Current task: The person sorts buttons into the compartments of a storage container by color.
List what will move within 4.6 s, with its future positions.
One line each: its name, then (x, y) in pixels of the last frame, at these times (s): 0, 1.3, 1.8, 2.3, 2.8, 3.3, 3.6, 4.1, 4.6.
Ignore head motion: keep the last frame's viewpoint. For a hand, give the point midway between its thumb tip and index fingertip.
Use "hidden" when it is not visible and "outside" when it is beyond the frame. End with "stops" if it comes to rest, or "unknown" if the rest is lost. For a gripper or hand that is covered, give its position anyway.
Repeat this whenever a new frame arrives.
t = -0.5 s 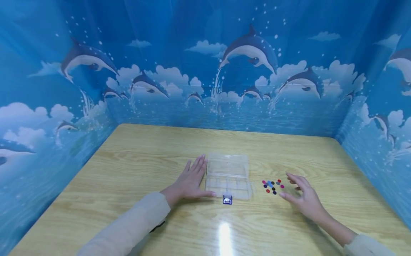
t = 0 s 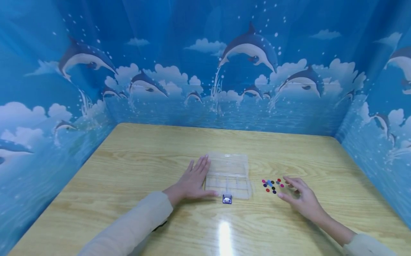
right hand: (281, 185) (276, 193) stops

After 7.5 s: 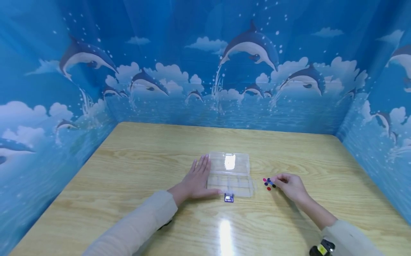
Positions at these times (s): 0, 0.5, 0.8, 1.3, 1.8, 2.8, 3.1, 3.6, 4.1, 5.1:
small black button: (269, 181) (263, 177) (260, 176) (255, 174) (248, 173) (237, 170) (233, 171) (227, 170) (221, 171) (214, 173)
right hand: (272, 181) (267, 179) (264, 177) (258, 174) (251, 173) (240, 172) (236, 172) (229, 170) (223, 171) (216, 173)

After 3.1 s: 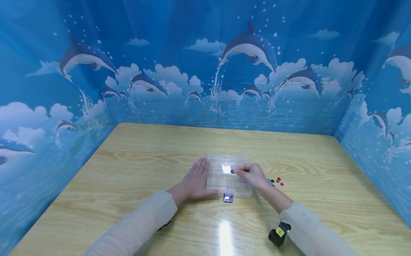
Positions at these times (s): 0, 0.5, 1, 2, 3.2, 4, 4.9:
small black button: (232, 171) (226, 170) (220, 171) (213, 173) (213, 179) stops
right hand: (235, 172) (228, 170) (222, 171) (215, 173) (216, 170) (219, 168) (230, 169)

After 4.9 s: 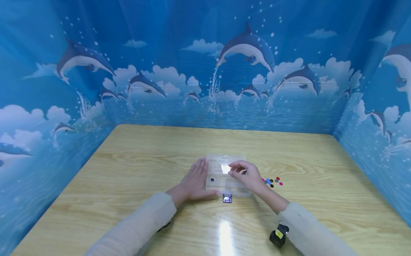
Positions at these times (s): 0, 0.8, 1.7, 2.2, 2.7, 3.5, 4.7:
right hand: (229, 170) (238, 172) (251, 172) (256, 172) (261, 175) (265, 182) (264, 184)

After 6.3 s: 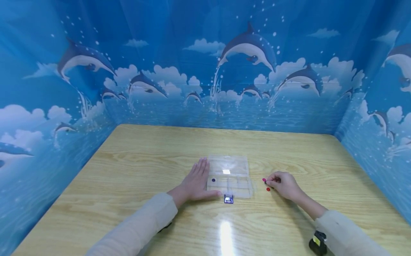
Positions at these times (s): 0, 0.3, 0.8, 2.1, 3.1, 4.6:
small black button: (265, 183) (265, 181) (264, 179) (256, 171) (244, 170) (224, 172)
right hand: (267, 183) (268, 182) (267, 180) (259, 173) (247, 171) (227, 172)

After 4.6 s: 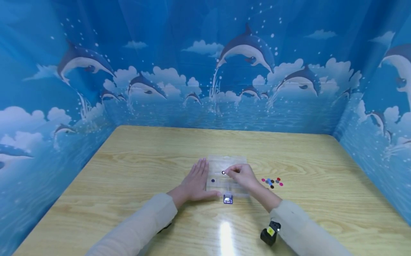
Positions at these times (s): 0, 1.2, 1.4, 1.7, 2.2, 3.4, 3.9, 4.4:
small black button: (223, 172) (213, 175) (212, 176) (211, 178) (209, 182) stops
right hand: (226, 173) (215, 175) (214, 176) (213, 177) (214, 175) (223, 175) (227, 175) (233, 175)

